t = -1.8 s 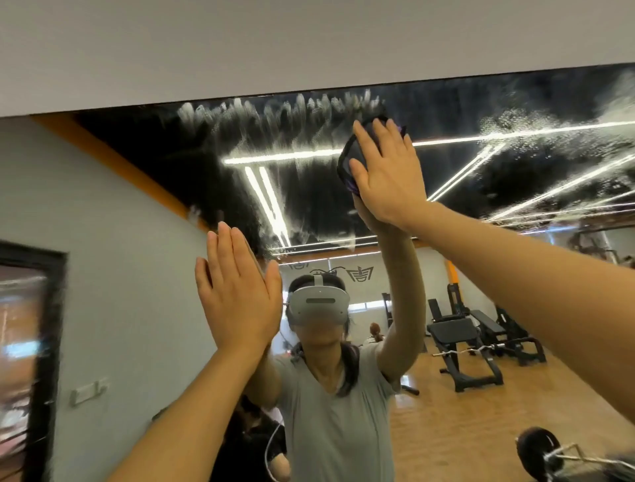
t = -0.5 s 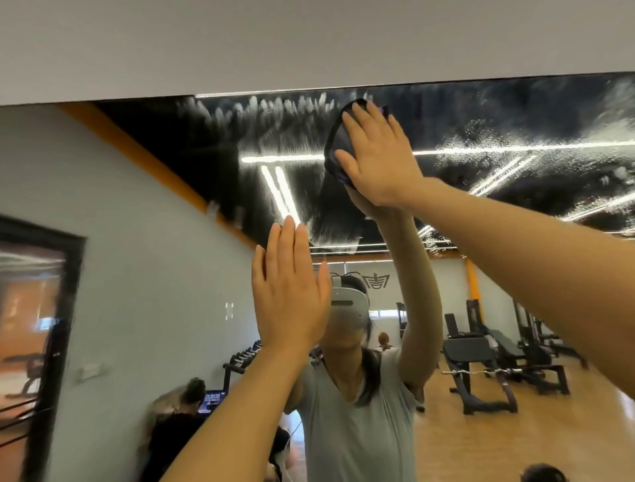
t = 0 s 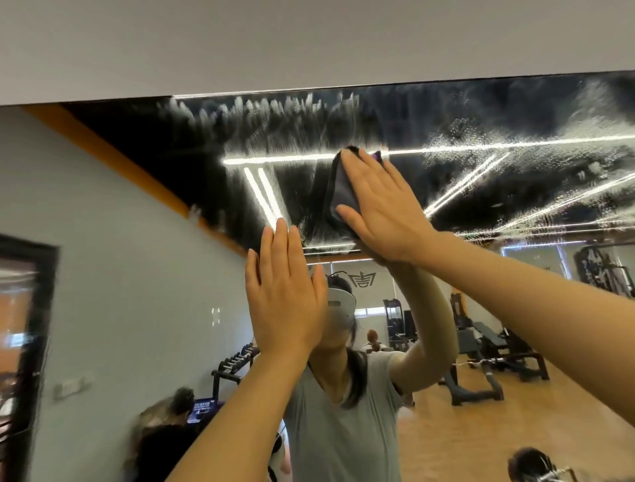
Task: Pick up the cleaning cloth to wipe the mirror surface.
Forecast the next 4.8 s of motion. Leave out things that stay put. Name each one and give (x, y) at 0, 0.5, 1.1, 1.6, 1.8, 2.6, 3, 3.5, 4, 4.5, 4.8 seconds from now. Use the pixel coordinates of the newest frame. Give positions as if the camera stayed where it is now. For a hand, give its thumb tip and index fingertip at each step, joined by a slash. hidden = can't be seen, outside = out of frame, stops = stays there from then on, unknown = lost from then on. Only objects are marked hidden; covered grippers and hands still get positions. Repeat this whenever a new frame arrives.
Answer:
gray and purple cleaning cloth: (357, 189) (351, 114) (367, 115) (379, 180) (381, 197) (418, 179) (424, 181) (424, 122) (449, 179) (457, 120) (467, 136)
left hand: (315, 262)/(287, 230) (315, 261)/(287, 230) (320, 255)/(290, 228) (319, 262)/(288, 231) (318, 263)/(287, 230) (367, 250)/(332, 218) (411, 233)/(369, 207) stops
right hand: (339, 204)/(345, 156) (333, 113)/(348, 78) (350, 115)/(361, 82) (359, 188)/(371, 152) (362, 209)/(370, 169) (403, 188)/(406, 148) (412, 195)/(409, 150) (411, 128)/(411, 92) (433, 193)/(426, 155) (443, 128)/(442, 94) (455, 143)/(456, 110)

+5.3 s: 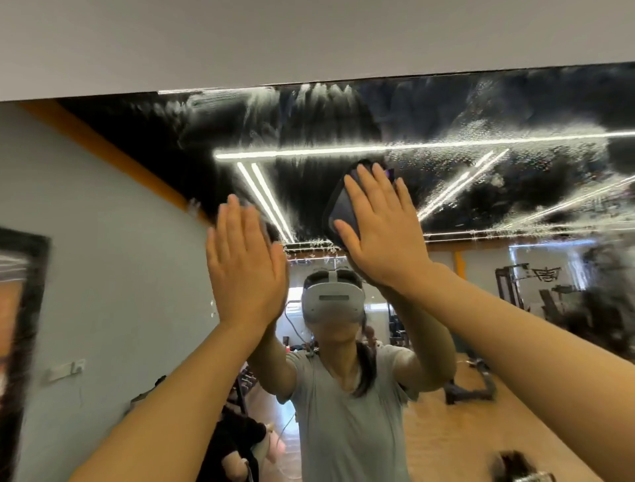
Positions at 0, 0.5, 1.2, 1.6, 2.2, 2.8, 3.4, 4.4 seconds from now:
gray and purple cleaning cloth: (359, 206) (372, 134) (383, 190) (385, 156) (415, 154) (441, 177) (432, 127) (453, 133)
left hand: (275, 239)/(248, 206) (330, 229)/(306, 196) (334, 231)/(308, 197) (333, 229)/(306, 197) (338, 235)/(311, 200) (431, 232)/(381, 201) (425, 234)/(380, 202) (422, 233)/(381, 201)
right hand: (339, 219)/(350, 177) (356, 133)/(367, 97) (362, 204)/(369, 165) (366, 161)/(375, 122) (396, 163)/(402, 126) (424, 193)/(419, 150) (416, 135)/(415, 98) (443, 143)/(436, 105)

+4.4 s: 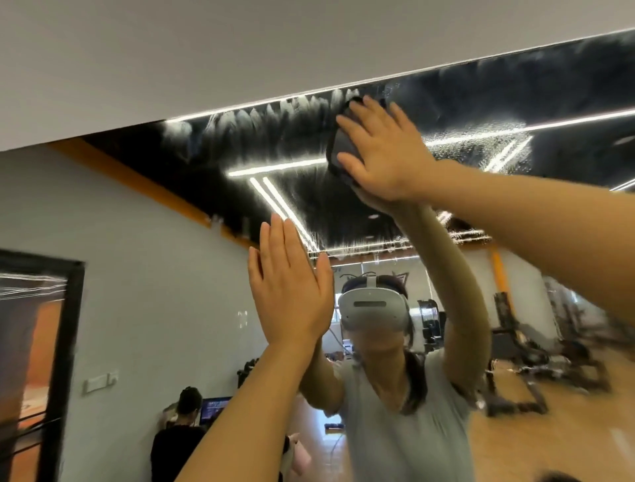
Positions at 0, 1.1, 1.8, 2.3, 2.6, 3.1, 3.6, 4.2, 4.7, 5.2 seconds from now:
gray and purple cleaning cloth: (358, 142) (403, 196) (405, 194) (407, 189) (404, 124) (410, 159) (386, 99) (416, 167) (420, 196) (416, 161)
left hand: (319, 250)/(282, 219) (341, 225)/(333, 197) (421, 208)/(390, 185) (427, 207)/(421, 171) (423, 128)/(419, 96) (433, 167)/(424, 134) (410, 96)/(397, 66) (440, 174)/(438, 137) (457, 216)/(447, 173) (448, 171)/(455, 135)
right hand: (342, 154)/(342, 114) (388, 226)/(406, 144) (465, 210)/(473, 168) (486, 220)/(495, 176) stops

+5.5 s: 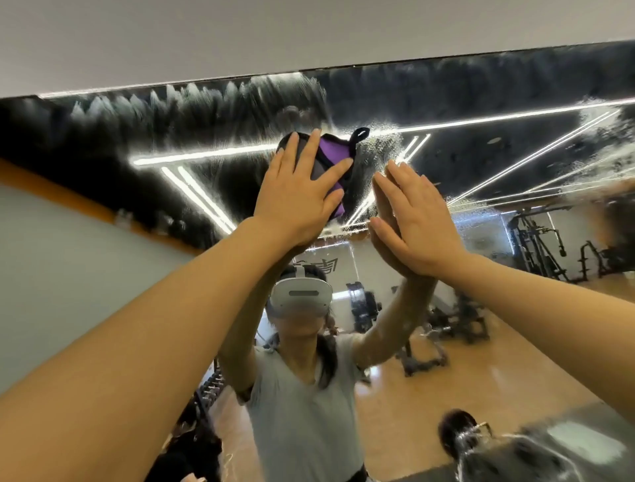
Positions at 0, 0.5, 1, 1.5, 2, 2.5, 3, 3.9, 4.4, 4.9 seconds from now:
gray and purple cleaning cloth: (314, 174) (336, 164) (353, 162) (366, 141) (360, 137) (357, 122) (365, 118) (404, 141) (395, 112) (407, 154)
left hand: (341, 185)/(345, 149) (366, 166)/(359, 133) (378, 162)/(364, 131) (390, 143)/(379, 112) (386, 137)/(368, 108) (383, 125)/(370, 97) (391, 120)/(377, 94) (431, 143)/(418, 112) (422, 111)/(412, 81) (436, 157)/(424, 129)
right hand: (372, 213)/(379, 174) (466, 174)/(468, 144) (487, 164)/(481, 134) stops

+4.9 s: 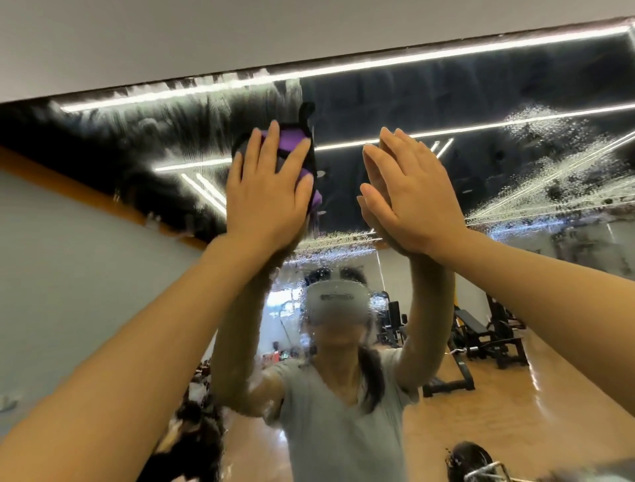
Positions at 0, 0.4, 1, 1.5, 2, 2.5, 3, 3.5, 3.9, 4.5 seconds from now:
gray and purple cleaning cloth: (274, 169) (278, 103) (303, 196) (318, 106) (345, 161) (341, 113) (366, 138) (373, 114) (393, 134) (419, 176)
left hand: (305, 173)/(300, 139) (305, 99)/(297, 69) (336, 200)/(324, 166) (348, 103)/(336, 72) (378, 160)/(360, 128) (370, 110)/(358, 79) (399, 141)/(386, 109) (404, 108)/(393, 76) (425, 131)/(415, 99) (454, 183)/(438, 147)
right hand: (365, 180)/(372, 144) (365, 180)/(372, 144) (366, 178)/(370, 145) (472, 146)/(464, 124) (473, 161)/(468, 122) (472, 162)/(468, 124) (473, 162)/(468, 124) (474, 163)/(467, 124) (475, 163)/(468, 125) (564, 155)/(558, 123)

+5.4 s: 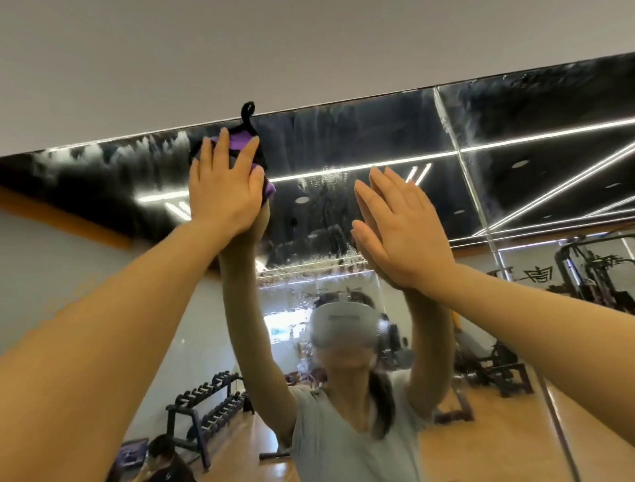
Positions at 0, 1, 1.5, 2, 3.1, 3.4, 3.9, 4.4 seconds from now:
gray and purple cleaning cloth: (229, 167) (262, 186) (257, 154) (293, 227) (291, 165) (320, 233) (331, 190) (324, 140)
left hand: (253, 164)/(247, 136) (288, 184)/(283, 153) (284, 152)/(278, 123) (323, 236)/(315, 203) (318, 166)/(313, 134) (351, 242)/(340, 209) (359, 192)/(351, 160) (350, 136)/(342, 108)
right hand: (357, 218)/(362, 180) (356, 217)/(362, 180) (355, 217)/(360, 179) (355, 217)/(360, 179) (356, 218)/(361, 179) (371, 211)/(375, 179) (439, 202)/(440, 175) (438, 203)/(437, 173)

